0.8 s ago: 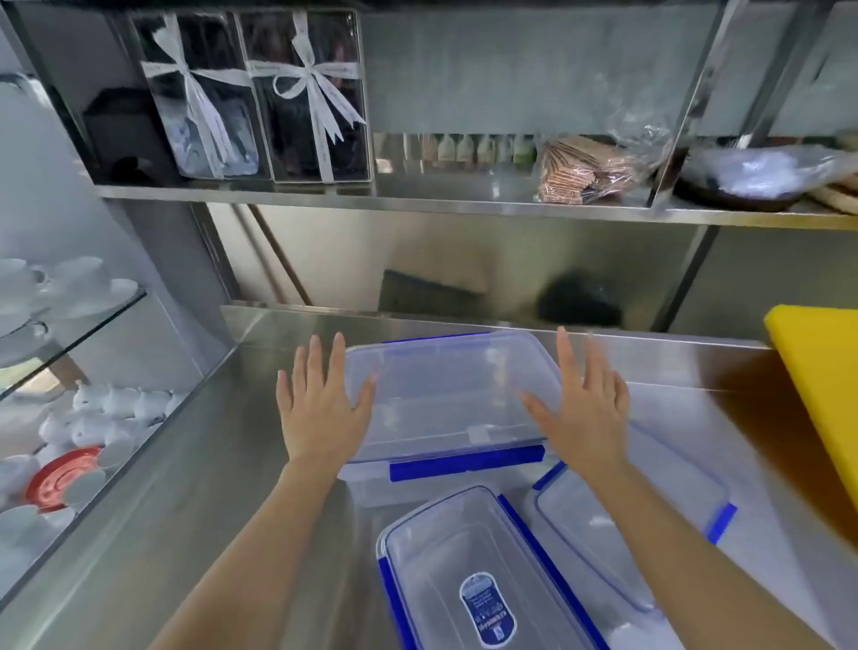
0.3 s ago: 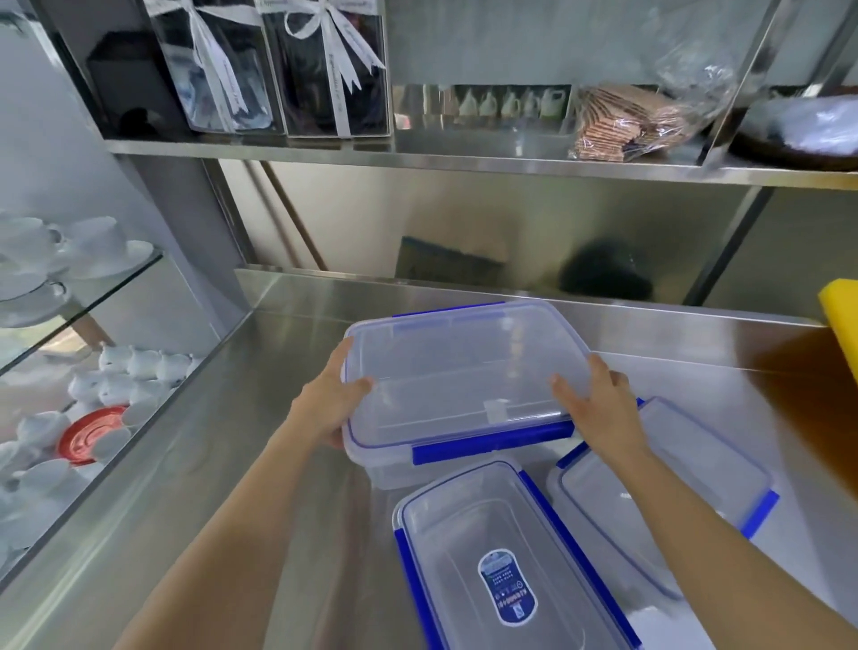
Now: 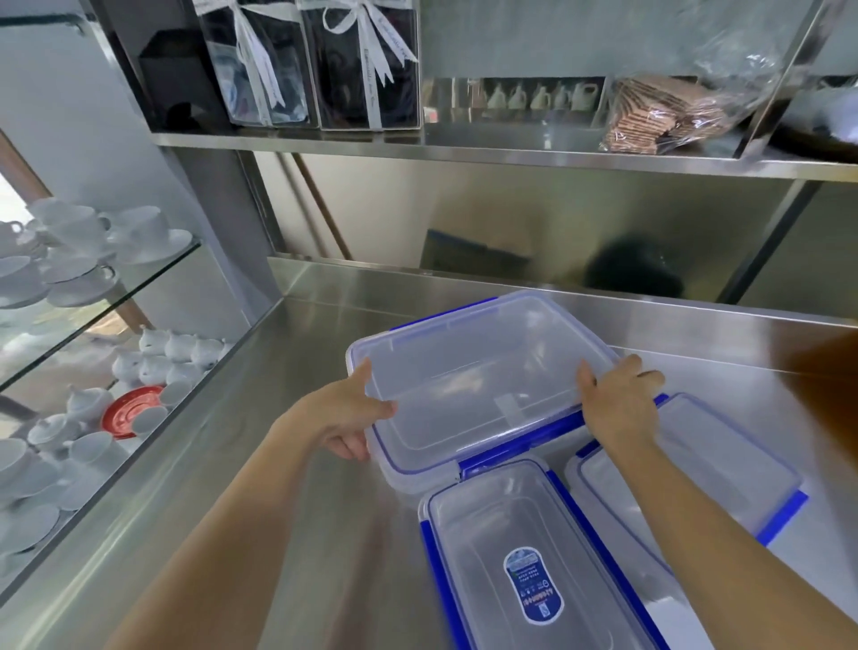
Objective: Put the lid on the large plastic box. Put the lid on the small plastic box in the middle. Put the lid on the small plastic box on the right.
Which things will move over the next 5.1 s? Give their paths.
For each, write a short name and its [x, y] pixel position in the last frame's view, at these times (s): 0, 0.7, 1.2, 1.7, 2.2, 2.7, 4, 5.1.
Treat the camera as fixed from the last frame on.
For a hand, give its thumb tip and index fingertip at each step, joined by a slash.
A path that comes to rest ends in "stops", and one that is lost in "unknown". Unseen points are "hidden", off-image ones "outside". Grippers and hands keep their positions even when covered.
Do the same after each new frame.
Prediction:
large clear plastic box with blue clips: [480, 385] [460, 383] [408, 364] [404, 359] [395, 357] stops
small clear plastic box with blue label: [532, 578] [532, 578] [532, 578] [532, 578] outside [584, 526] [577, 414] [577, 414]
small plain clear plastic box with blue clips: [690, 485] [690, 485] [690, 485] [690, 485] [690, 485] [690, 485] [799, 472] [785, 409]
left hand: [398, 406]/[367, 355] [381, 368]/[352, 370] [339, 365]/[315, 372] [329, 357]/[301, 350] [512, 583]/[432, 565] [575, 538]/[508, 458] [726, 432]/[696, 396] [769, 477]/[719, 393]
right hand: [585, 362]/[622, 367] [492, 393]/[536, 367] [462, 347]/[476, 338] [466, 348]/[491, 336] [534, 529]/[530, 472] [604, 434]/[634, 419] [800, 471]/outside [760, 483]/[771, 406]

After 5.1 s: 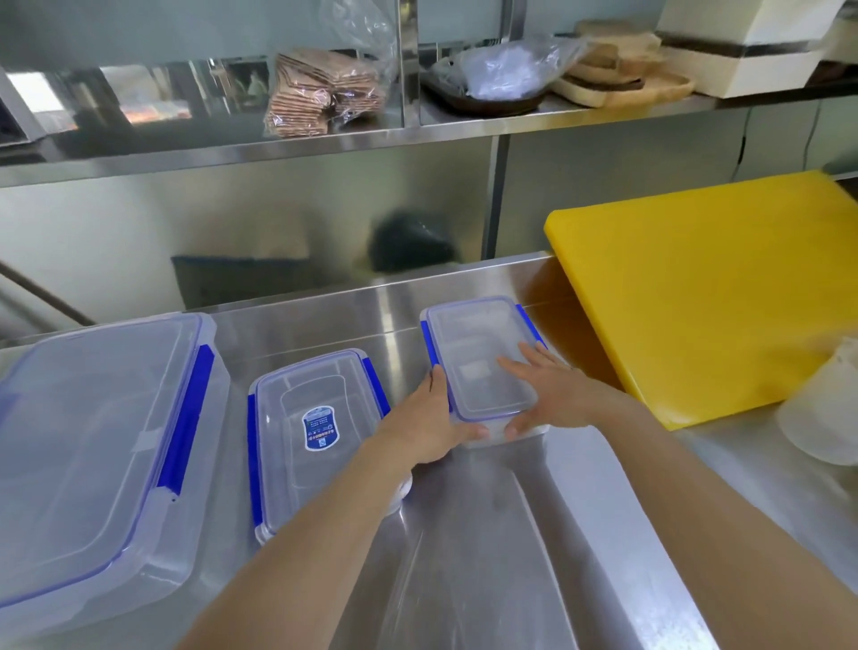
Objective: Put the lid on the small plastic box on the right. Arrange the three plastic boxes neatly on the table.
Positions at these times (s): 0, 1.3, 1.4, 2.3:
small clear plastic box with blue label: [320, 437] [330, 410] [337, 391] [315, 384]
small plain clear plastic box with blue clips: [488, 359] [501, 343] stops
left hand: [493, 427]/[450, 358] [336, 428]/[282, 405] [353, 419]/[285, 384] [63, 443]/outside
right hand: [497, 429]/[496, 352] [354, 488]/[363, 384] [360, 463]/[371, 368] [108, 619]/[152, 452]

